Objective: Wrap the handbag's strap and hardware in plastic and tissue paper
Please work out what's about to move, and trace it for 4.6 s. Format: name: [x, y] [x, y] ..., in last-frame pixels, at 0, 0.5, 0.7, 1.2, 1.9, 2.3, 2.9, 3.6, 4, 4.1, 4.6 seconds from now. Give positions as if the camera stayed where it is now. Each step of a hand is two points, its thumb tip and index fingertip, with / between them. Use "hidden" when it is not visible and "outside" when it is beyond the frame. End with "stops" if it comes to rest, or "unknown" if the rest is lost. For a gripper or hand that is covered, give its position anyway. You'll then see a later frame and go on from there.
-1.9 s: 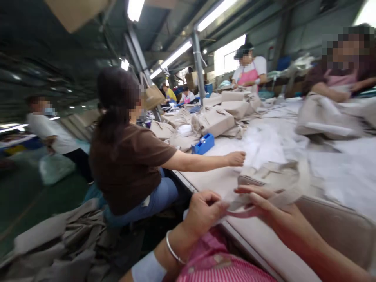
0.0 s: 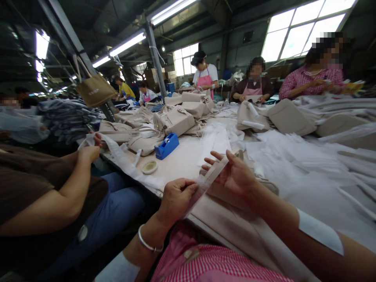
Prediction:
beige handbag: [241, 185] [236, 183] [233, 184] [233, 189] [227, 188] [226, 188] [224, 189] [232, 192] [234, 193] [234, 193] [234, 197]
translucent plastic strap sleeve: [199, 190] [187, 186] [187, 179] [195, 175] [195, 172] [194, 170] [193, 170] [194, 173] stops
left hand: [197, 185]/[199, 185] [211, 153]/[209, 154] [216, 145]/[213, 146] [227, 139]/[224, 139] [228, 138]/[225, 137] [228, 138]/[226, 138] [231, 142]/[228, 142] [226, 149]/[228, 150] [229, 151]/[230, 153] stops
right hand: [222, 154]/[208, 155] [228, 149]/[225, 146] [231, 149]/[222, 134] [231, 145]/[225, 140] [232, 146]/[232, 146] [229, 146]/[227, 144] [235, 141]/[234, 144] [245, 153]/[246, 153] [246, 152]/[247, 152] [246, 152]/[246, 153] [244, 154]/[244, 155]

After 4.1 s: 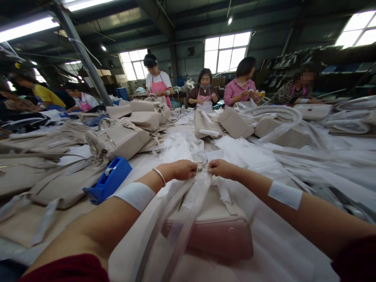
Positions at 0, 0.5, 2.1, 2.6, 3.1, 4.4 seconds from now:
beige handbag: [207, 215] [208, 216] [211, 218] [212, 220] hidden [217, 277]
translucent plastic strap sleeve: [155, 226] [155, 226] [171, 198] hidden hidden [185, 181]
left hand: [192, 176]/[194, 177] [192, 174]/[193, 174] [184, 195]/[186, 184] unknown
right hand: [209, 172]/[210, 173] [208, 173]/[209, 174] [196, 149]/[197, 153] [204, 170]/[206, 159] unknown

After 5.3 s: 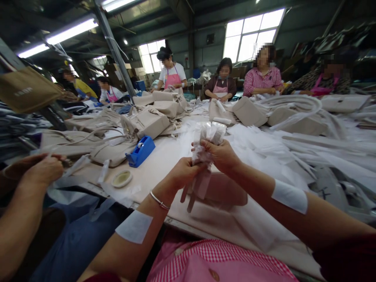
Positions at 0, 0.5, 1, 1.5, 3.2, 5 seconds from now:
beige handbag: [217, 182] [216, 182] [217, 180] [217, 179] [203, 154] [266, 94]
translucent plastic strap sleeve: [199, 153] [196, 150] [197, 155] [196, 158] [196, 121] hidden
left hand: [208, 165]/[207, 169] [201, 162]/[198, 169] [197, 172]/[199, 177] [198, 179]/[201, 186] [190, 139]/[190, 138] unknown
right hand: [199, 141]/[199, 141] [200, 141]/[201, 141] [205, 132]/[202, 132] [213, 126]/[205, 125] [242, 131]/[244, 127] unknown

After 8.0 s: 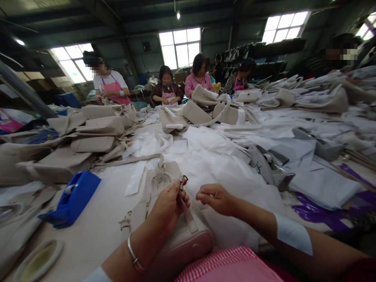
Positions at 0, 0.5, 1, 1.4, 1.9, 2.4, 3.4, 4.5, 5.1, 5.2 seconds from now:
beige handbag: [170, 223] [170, 223] [170, 228] [171, 232] [173, 233] [171, 232] [167, 230] [185, 200] [171, 208] [171, 214]
white tissue paper sheet: hidden [199, 185] [189, 180] [189, 187] [187, 180] [189, 181] [185, 182] [191, 179] [189, 183] [195, 181]
left hand: [183, 179]/[185, 184] [179, 182]/[179, 186] [178, 179]/[180, 173] [177, 172]/[181, 171] [179, 172]/[162, 158] [172, 171]/[177, 167] [188, 184]/[190, 192] [196, 180]/[191, 193] [195, 183]/[192, 191] [195, 185]/[194, 190]
right hand: [197, 202]/[197, 203] [204, 179]/[198, 178] [180, 189]/[176, 185] [184, 191]/[177, 190] [178, 180]/[176, 179] [181, 171]/[181, 176] [183, 179]/[187, 184] unknown

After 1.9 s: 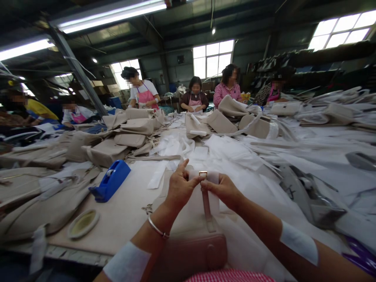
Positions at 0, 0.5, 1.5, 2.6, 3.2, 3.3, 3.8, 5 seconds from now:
beige handbag: [191, 231] [191, 229] [187, 226] [205, 203] [191, 208] [190, 214] [184, 221] [193, 217]
white tissue paper sheet: [209, 185] [211, 186] [208, 186] [213, 185] [211, 189] [216, 188] [217, 195] [210, 189]
left hand: [202, 176]/[187, 160] [197, 173]/[200, 171] [211, 188]/[210, 197] [219, 187]/[211, 199] [216, 190]/[212, 197] [216, 191]/[214, 197] [214, 195]/[213, 190] [209, 185]/[212, 189]
right hand: [201, 183]/[198, 181] [206, 175]/[204, 180] [207, 183]/[209, 189] unknown

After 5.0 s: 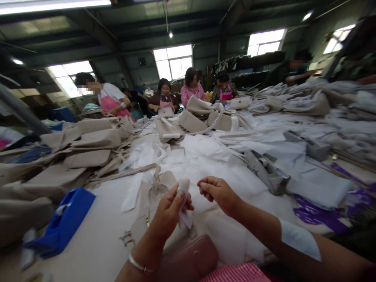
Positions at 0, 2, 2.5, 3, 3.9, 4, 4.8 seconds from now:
beige handbag: [170, 235] hidden hidden hidden [162, 243] [164, 242] [165, 240]
white tissue paper sheet: [184, 196] hidden hidden hidden [184, 194] [186, 195] [195, 198]

